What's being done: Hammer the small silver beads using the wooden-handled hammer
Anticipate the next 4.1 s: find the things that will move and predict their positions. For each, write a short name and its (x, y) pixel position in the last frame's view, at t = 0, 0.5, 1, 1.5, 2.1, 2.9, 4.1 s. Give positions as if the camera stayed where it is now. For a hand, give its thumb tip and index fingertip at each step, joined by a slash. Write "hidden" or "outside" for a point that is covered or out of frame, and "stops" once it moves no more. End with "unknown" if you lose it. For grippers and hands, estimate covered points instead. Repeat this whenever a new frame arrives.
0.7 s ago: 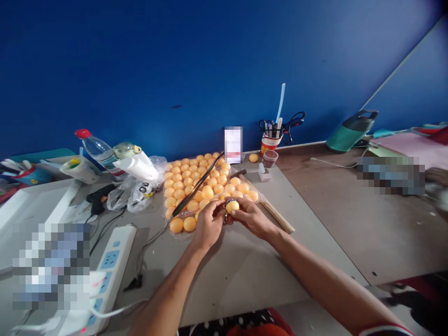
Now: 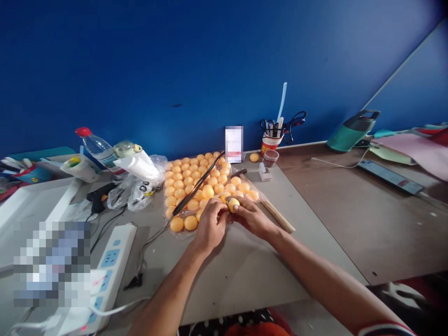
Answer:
left hand: (225, 211)/(229, 211) (228, 212)/(229, 212) (230, 214)/(232, 204) (229, 214)/(234, 198) (231, 214)/(232, 201) (235, 213)/(228, 203) (236, 213)/(229, 205)
right hand: (233, 206)/(229, 207) (237, 198)/(233, 211) (237, 194)/(232, 219) (236, 194)/(230, 218) (234, 199)/(231, 219) (233, 205)/(228, 219) (230, 206)/(227, 218)

